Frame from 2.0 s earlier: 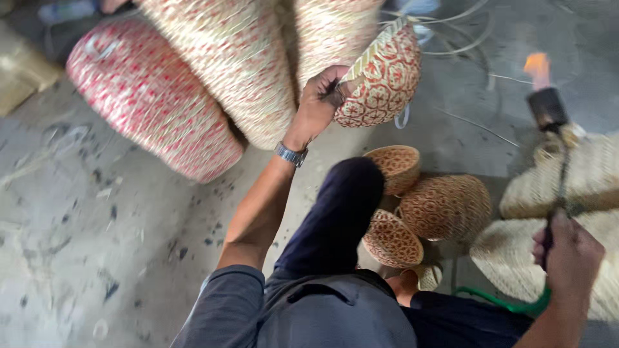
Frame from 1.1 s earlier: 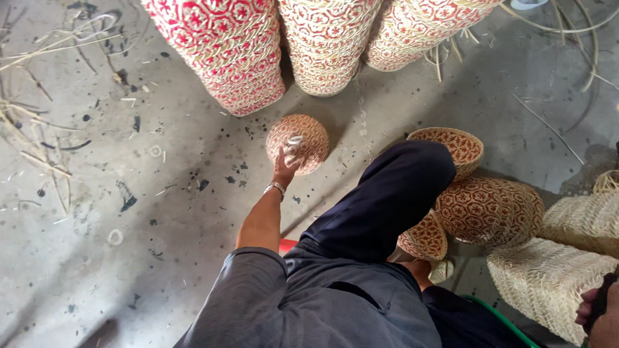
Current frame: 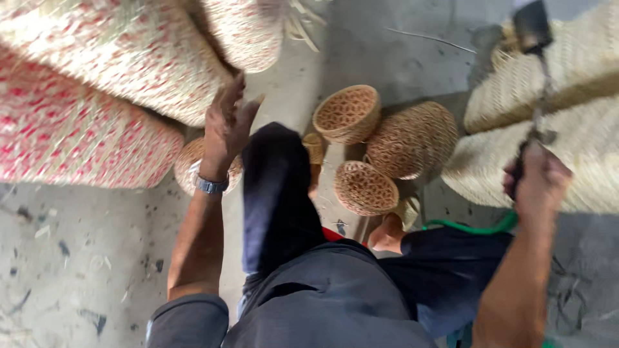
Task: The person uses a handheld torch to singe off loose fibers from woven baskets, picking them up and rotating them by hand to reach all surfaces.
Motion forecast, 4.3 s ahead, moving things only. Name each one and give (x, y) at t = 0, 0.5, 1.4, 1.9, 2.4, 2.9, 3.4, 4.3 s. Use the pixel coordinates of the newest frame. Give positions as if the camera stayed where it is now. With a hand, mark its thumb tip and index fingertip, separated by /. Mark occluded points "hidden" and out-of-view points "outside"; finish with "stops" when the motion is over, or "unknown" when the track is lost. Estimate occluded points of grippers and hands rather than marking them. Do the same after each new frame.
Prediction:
handheld gas torch: (542, 102) (486, 101) (452, 100) (391, 115) (393, 128) (456, 125) (464, 119) (451, 65)
red-patterned woven basket lid: (347, 114) (355, 112) (340, 140) (370, 164) (368, 179) (337, 93) (346, 16) (376, 42)
left hand: (254, 109)/(241, 87) (357, 124)/(359, 109) (363, 134)/(350, 142) (368, 156)/(377, 148) (375, 163)/(384, 160) (347, 141)/(351, 136) (347, 92)/(347, 88) (349, 105)/(348, 108)
right hand: (535, 146)/(520, 165) (493, 143)/(479, 145) (443, 147)/(449, 148) (384, 151)/(401, 146) (388, 163)/(396, 172) (454, 176)/(455, 160) (472, 174)/(475, 176) (466, 122)/(477, 126)

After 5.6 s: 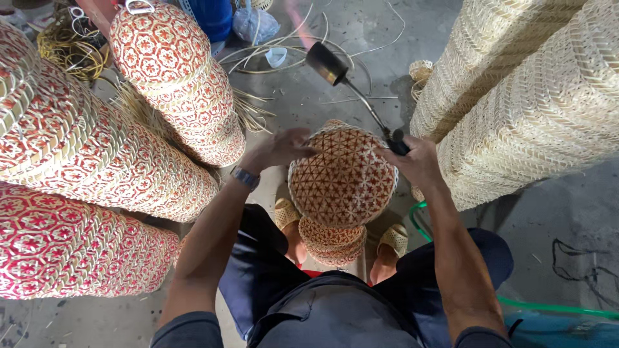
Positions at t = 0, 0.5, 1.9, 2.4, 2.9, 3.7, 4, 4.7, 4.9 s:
handheld gas torch: (363, 100) (337, 146) (351, 137) (357, 143) (373, 137) (392, 141) (390, 139) (388, 136) (368, 139)
red-patterned woven basket lid: (342, 176) (313, 122) (275, 112) (277, 113) (282, 125) (280, 150) (307, 145) (288, 116) (284, 122)
left hand: (314, 148)/(307, 134) (278, 143)/(281, 134) (247, 138)/(243, 130) (247, 133)/(251, 133) (246, 118)/(239, 120) (280, 115)/(287, 105) (287, 120)/(296, 104) (271, 104)/(271, 107) (266, 108)/(269, 107)
right hand: (379, 151)/(389, 151) (362, 176)/(366, 170) (374, 165)/(384, 167) (384, 176)/(386, 178) (400, 168)/(408, 189) (420, 175)/(419, 189) (418, 173)/(420, 191) (414, 170)/(418, 185) (405, 166)/(407, 182)

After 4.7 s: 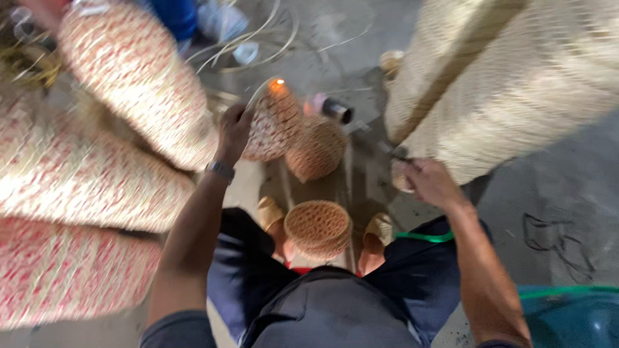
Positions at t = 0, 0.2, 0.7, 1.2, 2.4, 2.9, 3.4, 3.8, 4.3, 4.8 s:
handheld gas torch: (370, 134) (350, 139) (362, 129) (358, 144) (367, 113) (361, 126) (361, 109) (355, 154) (375, 104) (408, 142)
red-patterned woven basket lid: (270, 120) (266, 127) (254, 124) (244, 110) (249, 115) (240, 99) (264, 107) (252, 116) (202, 118) (142, 265)
left hand: (251, 109)/(252, 111) (246, 114)/(250, 112) (209, 121)/(215, 120) (197, 128)/(208, 116) (191, 116)/(206, 109) (210, 119)/(219, 117) (237, 124)/(244, 133) (232, 127)/(232, 121) (163, 135)/(165, 128) (171, 281)/(172, 271)
right hand: (398, 167)/(402, 181) (389, 165)/(391, 180) (394, 154)/(405, 177) (393, 167)/(398, 185) (408, 138)/(416, 160) (392, 156)/(387, 161) (389, 140)/(399, 154) (383, 165)/(393, 178) (401, 133)/(407, 154) (421, 158)/(425, 174)

